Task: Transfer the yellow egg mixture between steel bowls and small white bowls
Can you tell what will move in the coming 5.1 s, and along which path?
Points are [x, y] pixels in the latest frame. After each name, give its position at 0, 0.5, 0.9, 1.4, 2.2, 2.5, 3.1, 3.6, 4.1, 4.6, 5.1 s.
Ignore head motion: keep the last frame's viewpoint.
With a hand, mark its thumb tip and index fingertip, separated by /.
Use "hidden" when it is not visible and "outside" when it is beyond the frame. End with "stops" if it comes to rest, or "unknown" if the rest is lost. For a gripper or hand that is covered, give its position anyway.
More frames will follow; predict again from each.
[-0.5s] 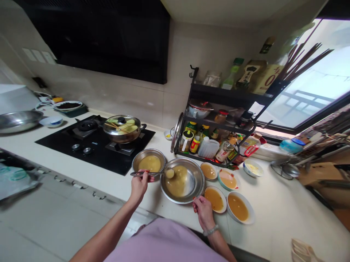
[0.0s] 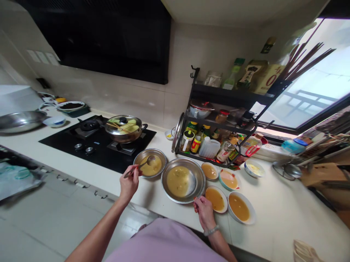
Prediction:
steel ladle: [143, 164] [161, 175] [163, 178] [158, 174] [150, 167] [164, 176] [159, 176] [148, 169] [145, 163] [164, 178] [159, 175]
left hand: [137, 168]/[138, 167] [156, 179]/[158, 178] [155, 175]/[157, 176] [146, 171]/[147, 171] [146, 175]/[148, 172] [160, 182]/[162, 181] [150, 174]/[150, 174] [137, 168]/[138, 168] [142, 172]/[143, 170] [160, 181]/[161, 180] [147, 171]/[147, 173]

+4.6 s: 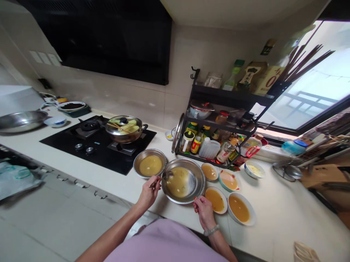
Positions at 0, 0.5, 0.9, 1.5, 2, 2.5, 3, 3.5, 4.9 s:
steel ladle: [164, 178] [159, 175] [144, 168] [149, 166] [164, 180] [157, 176] [141, 166] [156, 172] [139, 164]
left hand: [159, 181]/[161, 181] [147, 171]/[147, 173] [134, 167]/[135, 167] [144, 174]/[146, 172] [161, 181]/[163, 181] [146, 173]/[146, 173] [134, 168]/[135, 167] [151, 177]/[153, 175] [132, 166]/[134, 165]

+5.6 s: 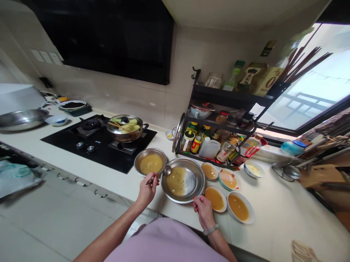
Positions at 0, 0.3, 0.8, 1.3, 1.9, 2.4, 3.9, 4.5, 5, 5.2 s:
steel ladle: [160, 174] [162, 178] [156, 174] [142, 164] [161, 176] [161, 177] [162, 175] [157, 177] [147, 169] [142, 166]
left hand: [157, 177]/[158, 176] [155, 175]/[157, 176] [145, 170]/[145, 171] [137, 167]/[138, 165] [158, 180]/[160, 179] [151, 172]/[152, 174] [159, 181]/[162, 180] [149, 173]/[149, 174] [136, 167]/[137, 167] [133, 166]/[135, 166]

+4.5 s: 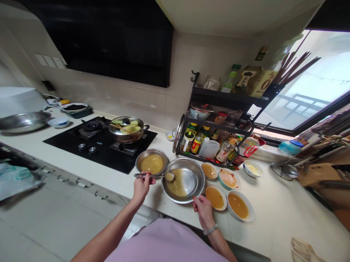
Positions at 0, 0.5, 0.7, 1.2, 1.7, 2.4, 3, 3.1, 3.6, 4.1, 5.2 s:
steel ladle: [159, 176] [148, 168] [144, 166] [150, 166] [164, 179] [150, 169] [140, 162] [141, 162] [165, 179] [161, 173] [152, 167]
left hand: [150, 173]/[150, 173] [137, 166]/[138, 166] [135, 165]/[136, 165] [147, 172]/[148, 169] [157, 176]/[157, 177] [139, 166]/[140, 167] [137, 168]/[138, 166] [140, 169]/[142, 167] [160, 179]/[162, 180] [150, 170]/[150, 170] [147, 171]/[148, 169]

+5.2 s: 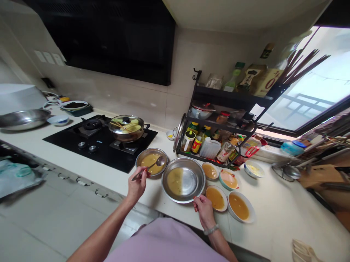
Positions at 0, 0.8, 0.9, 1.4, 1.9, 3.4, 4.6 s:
steel ladle: [152, 167] [158, 171] [155, 168] [140, 164] [152, 166] [138, 164] [159, 171]
left hand: [147, 171]/[148, 169] [148, 168]/[149, 168] [144, 166]/[144, 167] [133, 165]/[135, 164] [146, 170]/[148, 168] [133, 164]/[134, 164] [149, 167]/[149, 169]

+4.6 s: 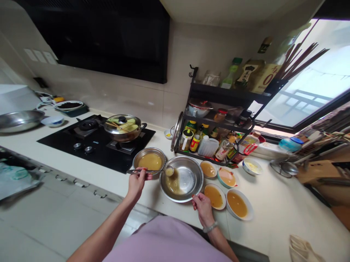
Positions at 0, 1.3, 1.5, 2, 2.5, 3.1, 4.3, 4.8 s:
steel ladle: [156, 171] [162, 179] [162, 181] [155, 174] [136, 165] [153, 170] [142, 167] [141, 162]
left hand: [146, 168]/[146, 169] [160, 183]/[162, 182] [156, 178]/[157, 179] [145, 170]/[145, 171] [125, 164]/[127, 164] [148, 177]/[150, 174] [131, 165]/[133, 165] [138, 171]/[139, 168]

